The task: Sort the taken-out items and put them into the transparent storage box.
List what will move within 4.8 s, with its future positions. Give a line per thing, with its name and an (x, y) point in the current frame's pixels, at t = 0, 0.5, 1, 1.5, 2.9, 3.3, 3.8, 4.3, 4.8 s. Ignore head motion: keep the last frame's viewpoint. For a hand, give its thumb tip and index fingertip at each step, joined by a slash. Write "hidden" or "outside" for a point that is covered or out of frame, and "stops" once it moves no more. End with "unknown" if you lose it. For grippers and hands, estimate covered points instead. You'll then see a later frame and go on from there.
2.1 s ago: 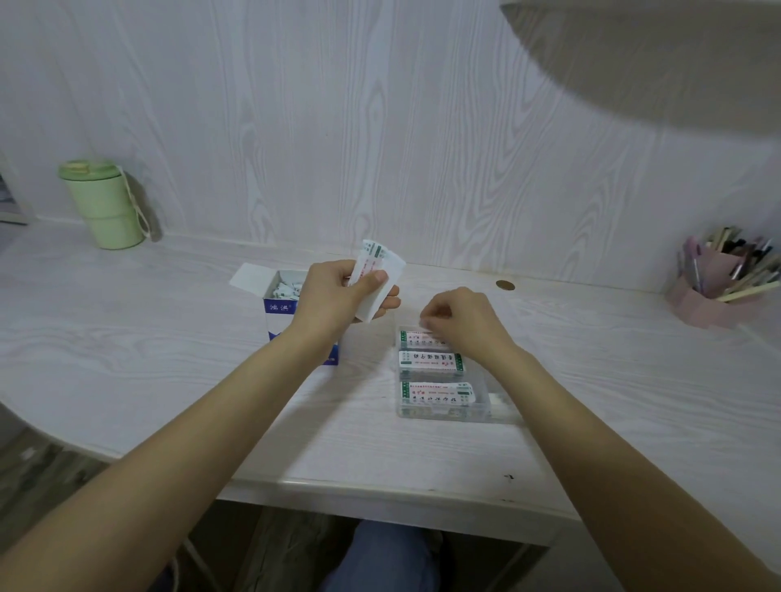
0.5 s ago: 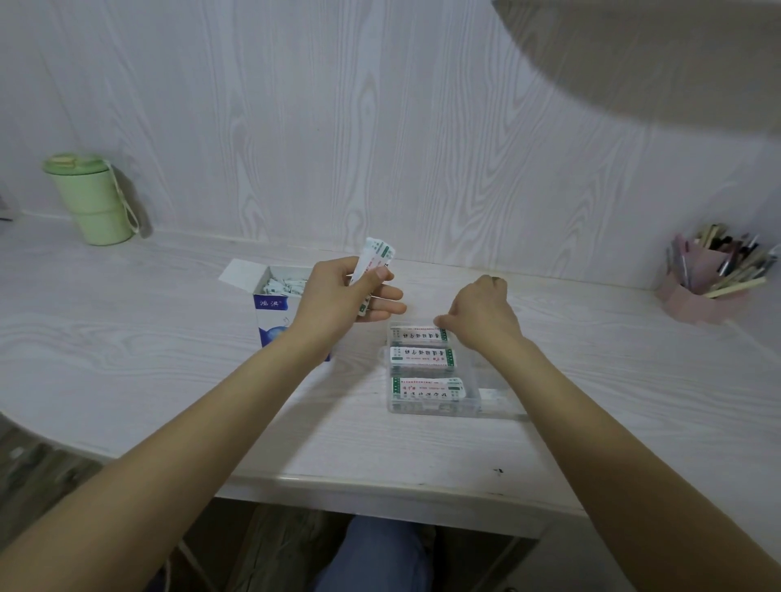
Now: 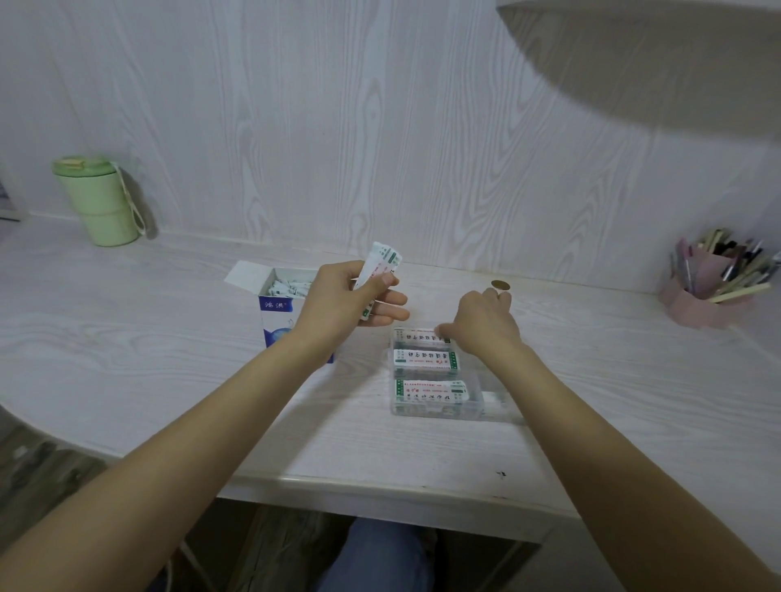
small bunch of wrapped bandages: (378, 271) (402, 284) (386, 268) (404, 281) (396, 273) (425, 304) (436, 326) (426, 336) (421, 339)
single wrapped bandage: hidden (424, 301) (422, 334) (428, 339) hidden hidden hidden hidden hidden
single wrapped bandage: hidden hidden hidden (418, 287) (417, 337) (434, 338) hidden hidden hidden
left hand: (389, 273)/(396, 278) (403, 276)/(415, 296) (381, 252)/(400, 275) (414, 287)/(418, 287) (388, 263)/(406, 283) (431, 289)/(430, 314) (408, 314)/(414, 313) (397, 321)/(408, 322) (411, 309)/(414, 303)
right hand: (436, 322)/(458, 322) (439, 287)/(441, 286) (431, 321)/(434, 322) (430, 274)/(421, 280) (429, 336)/(428, 334) (430, 286)/(426, 287) (441, 322)/(440, 319) (436, 334)/(444, 332) (437, 315)/(442, 320)

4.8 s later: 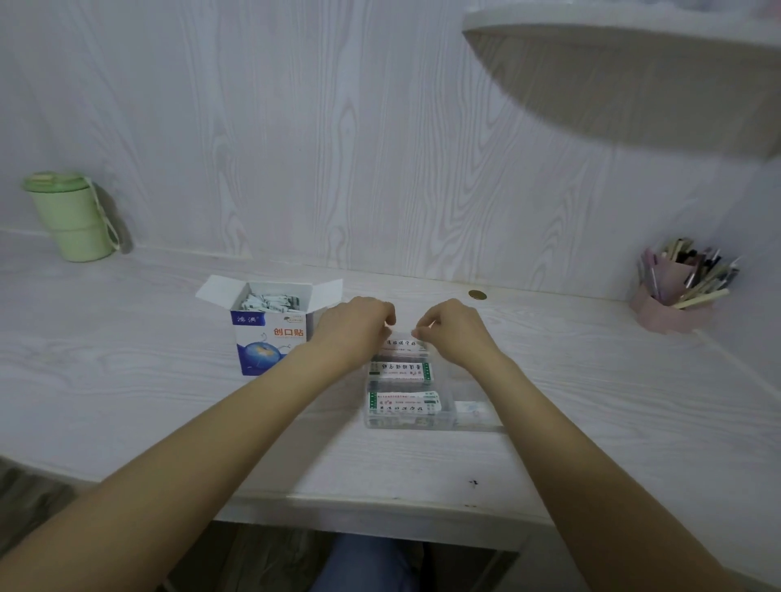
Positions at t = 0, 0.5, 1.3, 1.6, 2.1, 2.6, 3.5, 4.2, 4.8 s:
blue and white bandage carton: (272, 327) (272, 327) (252, 352) (246, 355) (255, 350) (260, 347) (275, 328) stops
fanned stack of wrapped bandages: hidden hidden hidden hidden hidden (274, 308) (314, 250) (430, 275) (427, 298)
left hand: (385, 321)/(389, 314) (320, 300)/(311, 262) (252, 370)/(252, 301) (251, 372)/(254, 306) (252, 365)/(253, 307) (255, 359)/(253, 306) (310, 268)/(305, 223) (422, 268)/(430, 294) (431, 314)/(432, 305)
right hand: (412, 326)/(417, 331) (323, 301)/(315, 270) (270, 315)/(269, 310) (278, 309)/(270, 309) (286, 310)/(283, 318) (288, 312)/(272, 308) (323, 237)/(318, 239) (442, 272)/(447, 260) (459, 322)/(461, 316)

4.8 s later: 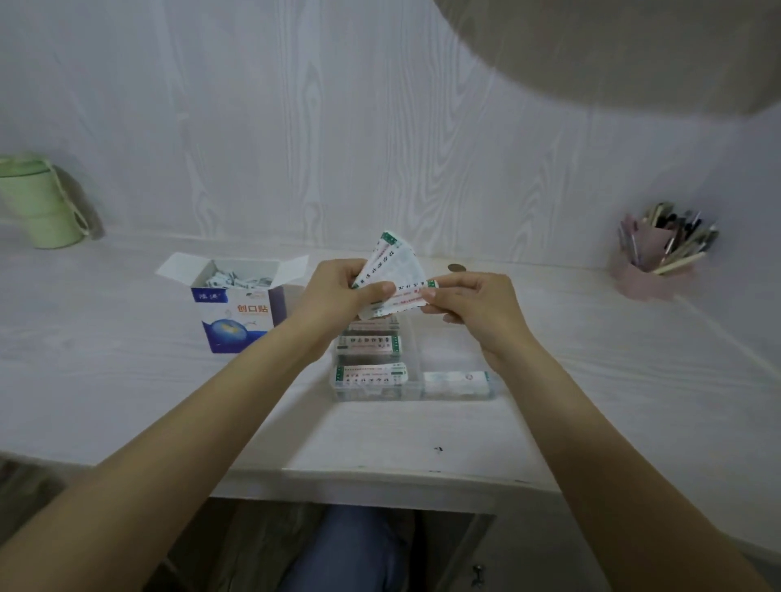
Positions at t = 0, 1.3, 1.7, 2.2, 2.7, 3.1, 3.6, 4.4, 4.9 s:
fanned stack of wrapped bandages: (389, 269) (389, 281) (398, 283) (387, 280) (390, 281) (390, 282) (389, 280) (402, 280) (382, 276)
single wrapped bandage: (405, 298) (446, 361) (447, 363) (447, 363) hidden hidden hidden hidden hidden
single wrapped bandage: hidden hidden (414, 321) (452, 312) (440, 353) (442, 361) stops
single wrapped bandage: hidden hidden hidden hidden hidden hidden (409, 308) (419, 313) (452, 334)
left hand: (394, 285)/(395, 276) (392, 295)/(392, 278) (411, 307)/(403, 284) (395, 298)/(390, 280) (398, 298)/(393, 280) (400, 297)/(395, 280) (402, 300)/(395, 281) (409, 305)/(407, 293) (389, 295)/(386, 279)
right hand: (423, 291)/(425, 286) (438, 333)/(462, 353) (422, 306)/(422, 301) (460, 285)/(454, 296) (450, 341)/(444, 342) (429, 331)/(453, 357) (436, 293)/(428, 296) (436, 300)/(452, 297) (470, 321)/(472, 322)

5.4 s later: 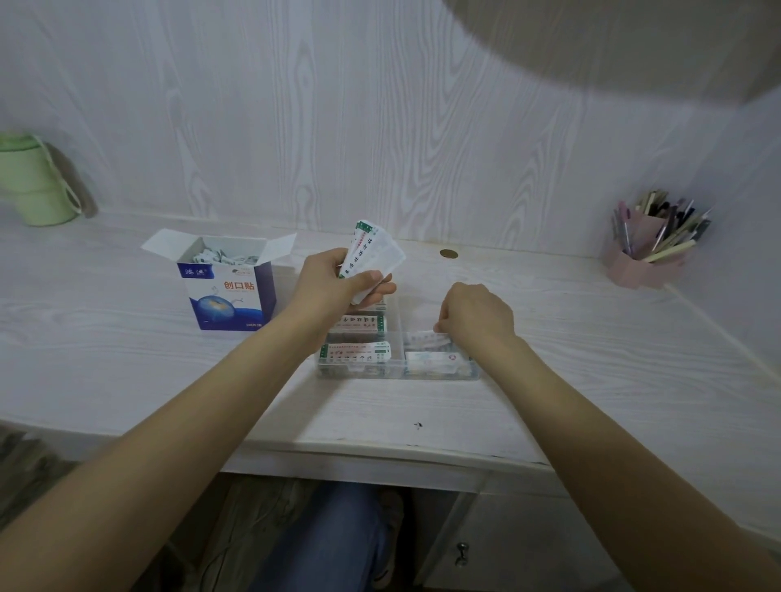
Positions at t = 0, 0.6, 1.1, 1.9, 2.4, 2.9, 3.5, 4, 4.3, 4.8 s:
fanned stack of wrapped bandages: (371, 255) (371, 254) (387, 259) (387, 260) (393, 257) (388, 259) (382, 258) (381, 258) (385, 258) (387, 257)
single wrapped bandage: hidden hidden (403, 285) (420, 281) (435, 296) (441, 298) (425, 337) stops
left hand: (378, 274)/(375, 257) (379, 275)/(375, 257) (394, 273)/(401, 268) (391, 268)/(393, 264) (397, 267)/(398, 259) (393, 266)/(396, 259) stops
right hand: (439, 323)/(448, 316) (436, 306)/(450, 320) (407, 280)/(409, 272) (448, 258)/(439, 267) (438, 304)/(436, 282) (448, 297)/(442, 290) (455, 318)/(434, 319) (438, 317)/(422, 318) (466, 308)/(457, 310) (460, 313)/(461, 317)

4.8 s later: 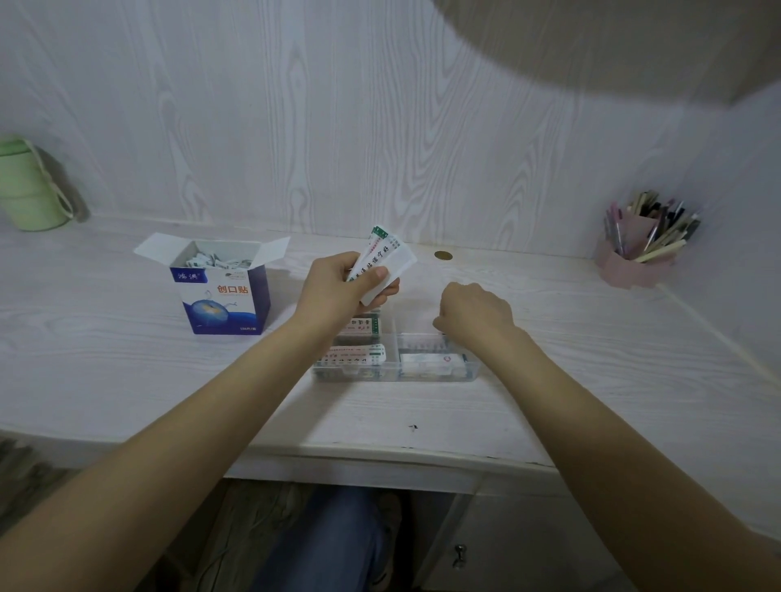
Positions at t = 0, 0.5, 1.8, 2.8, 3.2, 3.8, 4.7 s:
fanned stack of wrapped bandages: (381, 260) (378, 260) (372, 257) (364, 258) (371, 256) (391, 254) (374, 257)
single wrapped bandage: hidden hidden hidden (427, 307) (422, 340) (428, 339) hidden
single wrapped bandage: hidden hidden hidden hidden hidden (407, 276) (419, 335)
left hand: (384, 267)/(387, 259) (381, 268)/(385, 262) (372, 261)/(382, 266) (364, 258)/(373, 265) (372, 256)/(383, 266) (391, 256)/(408, 264) (375, 259)/(383, 261)
right hand: (454, 315)/(455, 318) (409, 316)/(417, 330) (422, 322)/(424, 329) (445, 295)/(446, 298) (434, 324)/(432, 323) (414, 275)/(418, 270) (430, 325)/(423, 325)

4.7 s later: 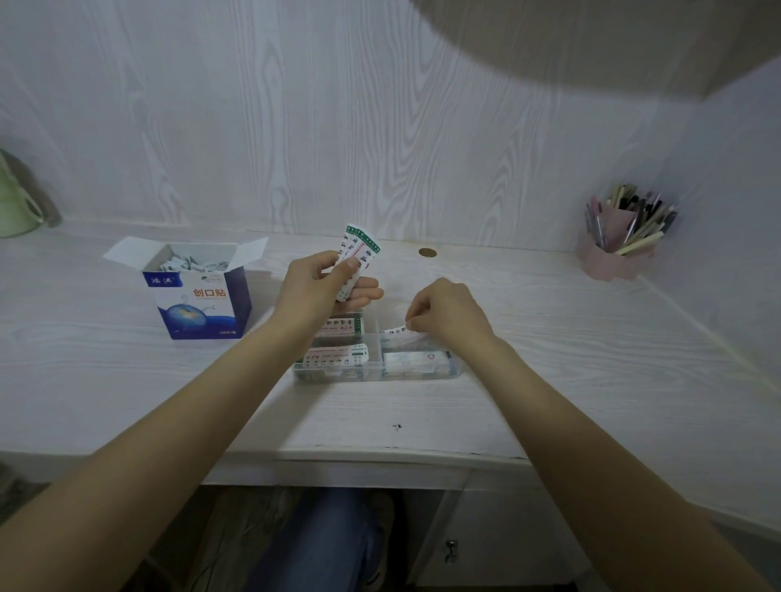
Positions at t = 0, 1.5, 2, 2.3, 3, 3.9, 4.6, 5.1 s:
fanned stack of wrapped bandages: (354, 256) (386, 263) (366, 252) (368, 256) (352, 258) (359, 262) (393, 285) (406, 329)
single wrapped bandage: hidden (379, 292) (379, 288) (381, 291) (410, 321) (403, 338) (409, 335) hidden
left hand: (354, 258)/(363, 260) (379, 271)/(396, 281) (365, 265)/(375, 277) (370, 273)/(376, 276) (355, 266)/(364, 273) (360, 269)/(368, 277) (391, 293)/(394, 299) (386, 297)/(389, 301)
right hand: (414, 323)/(406, 323) (390, 280)/(389, 272) (390, 279)/(393, 272) (393, 277)/(398, 270) (422, 309)/(423, 304) (409, 324)/(396, 327) (410, 273)/(403, 268) (425, 320)/(425, 321)

